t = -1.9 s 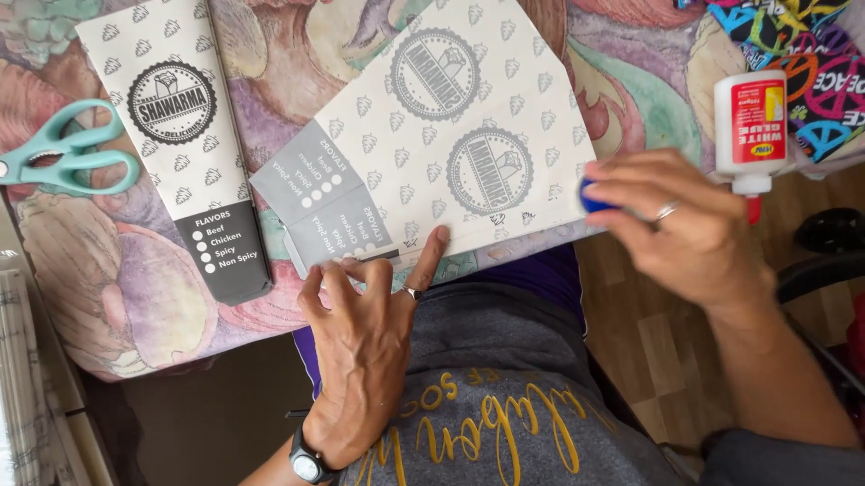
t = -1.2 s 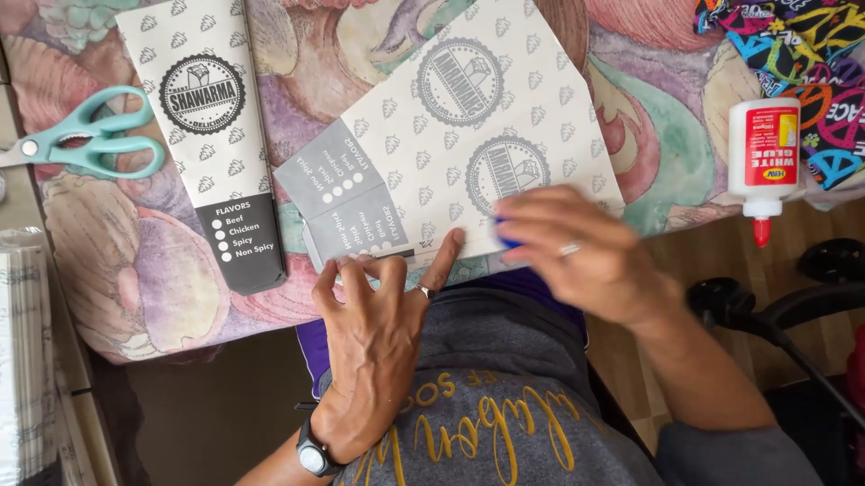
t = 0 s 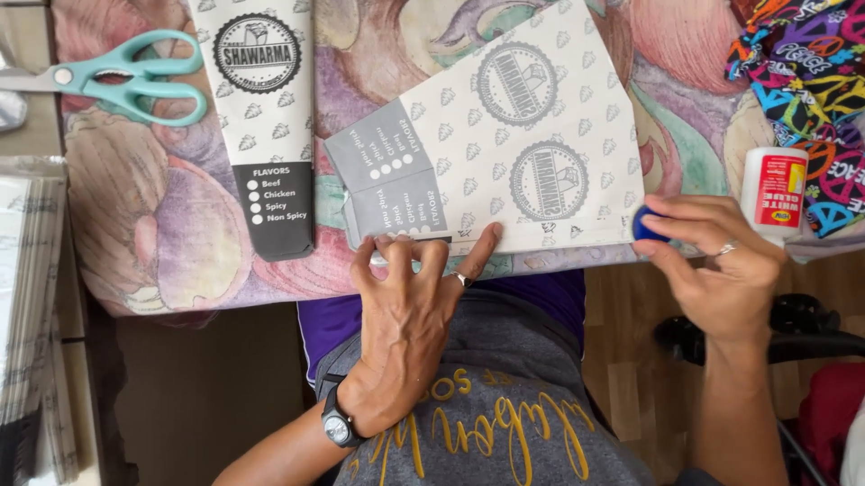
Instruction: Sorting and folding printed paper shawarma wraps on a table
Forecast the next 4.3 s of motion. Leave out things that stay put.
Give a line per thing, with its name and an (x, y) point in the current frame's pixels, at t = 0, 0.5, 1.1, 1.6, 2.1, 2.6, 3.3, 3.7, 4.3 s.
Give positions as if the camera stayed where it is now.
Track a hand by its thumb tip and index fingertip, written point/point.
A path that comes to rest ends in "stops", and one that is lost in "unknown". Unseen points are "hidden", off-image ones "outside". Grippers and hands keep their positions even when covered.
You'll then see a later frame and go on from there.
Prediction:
blue bottle cap: (650, 225) (552, 236) (426, 243) (411, 237) (394, 230) (378, 223) (331, 224) (309, 227) (309, 227)
left hand: (414, 272)/(497, 225) (413, 272)/(449, 241) (435, 275)/(440, 236) (486, 265)/(476, 247) (397, 257)/(387, 243) (391, 254)/(379, 238) (326, 258)/(350, 242) (375, 250)/(365, 272) (438, 291)/(450, 270)
right hand: (625, 238)/(641, 223) (530, 257)/(537, 237) (407, 259)/(406, 206) (496, 260)/(499, 242) (499, 256)/(500, 239) (497, 252)/(499, 244) (496, 259)/(498, 241) (501, 247)/(501, 235) (494, 232)/(494, 235)

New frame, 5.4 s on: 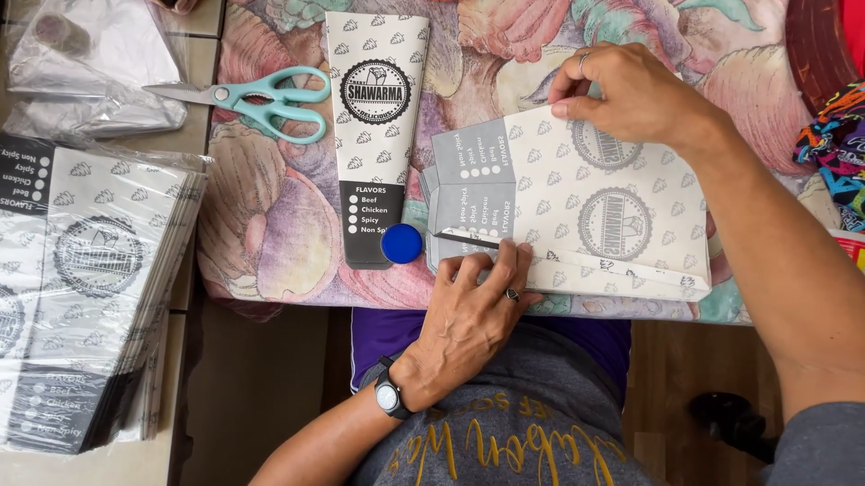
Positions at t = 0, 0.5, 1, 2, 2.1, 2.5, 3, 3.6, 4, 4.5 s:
blue bottle cap: (401, 243) (401, 243) (401, 243) (401, 243) (401, 243) (401, 243) (401, 243) (401, 243) (401, 243) (383, 239)
printed paper shawarma wrap: (574, 196) (578, 228) (582, 226) (591, 223) (592, 223) (593, 223) (592, 226) (585, 226) stops
left hand: (537, 290)/(527, 247) (539, 290)/(527, 247) (475, 245)/(490, 231) (506, 260)/(495, 239) (502, 257)/(497, 240) (498, 244)/(502, 249) (507, 241)/(528, 244) (565, 301)/(578, 249) (571, 330)/(585, 250) (540, 308)/(549, 279)
right hand: (559, 109)/(558, 105) (560, 251)/(558, 254) (560, 246)/(559, 252) (675, 275)/(669, 271) (675, 273)/(672, 270) (677, 265)/(680, 271) (687, 272)/(673, 274) (651, 295)/(637, 273) (636, 291)/(635, 260) (383, 264)/(389, 255)

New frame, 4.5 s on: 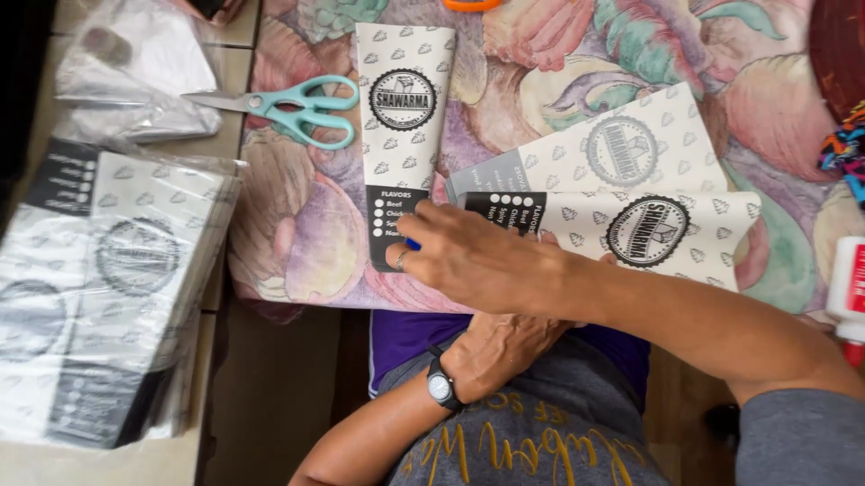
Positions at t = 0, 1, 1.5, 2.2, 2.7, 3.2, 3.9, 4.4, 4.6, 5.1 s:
blue bottle cap: (414, 242) (718, 192) (462, 204) (475, 207) (735, 254) (777, 251) (798, 250) (783, 248) (725, 199) (737, 195)
printed paper shawarma wrap: (611, 229) (602, 227) (627, 225) (633, 224) (605, 227) (607, 228) (612, 227) (608, 225) (608, 226) (601, 226)
left hand: (565, 312)/(574, 284) (585, 307)/(612, 255) (582, 311)/(617, 261) (584, 314)/(620, 259) (591, 316)/(622, 261) (590, 317)/(622, 261) (551, 265)/(594, 241) (580, 294)/(636, 263) stops
right hand: (414, 267)/(420, 258) (695, 212)/(694, 193) (469, 218)/(458, 208) (477, 217)/(468, 208) (720, 253)/(727, 234) (770, 260)/(771, 246) (716, 281)/(718, 285) (765, 258)/(780, 241) (699, 221)/(715, 178) (712, 212)/(712, 183)

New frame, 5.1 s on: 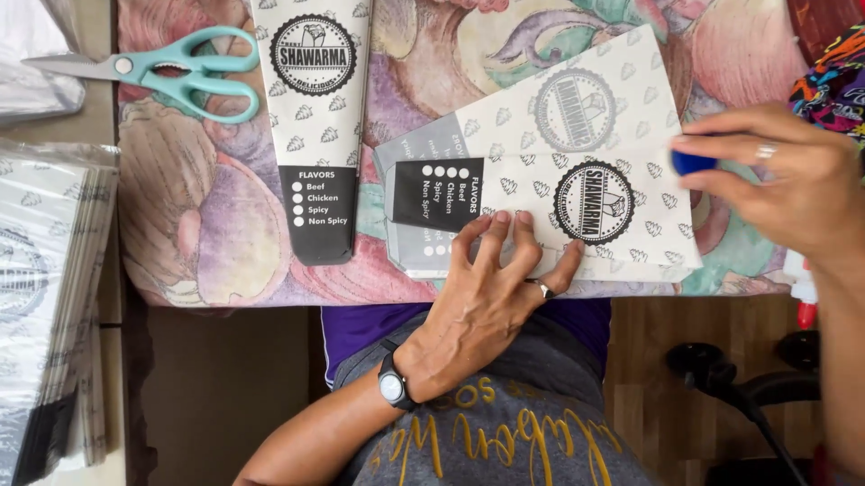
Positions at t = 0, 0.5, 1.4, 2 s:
blue bottle cap: (693, 159) (394, 190) (722, 180) (723, 184)
printed paper shawarma wrap: (547, 200) (562, 218) (562, 182) (316, 110)
left hand: (525, 272)/(578, 243) (522, 277)/(579, 248) (519, 201)/(576, 195) (347, 137)/(296, 152)
right hand: (667, 178)/(667, 145) (399, 206)/(371, 187) (709, 186)/(735, 161) (710, 184)/(729, 159)

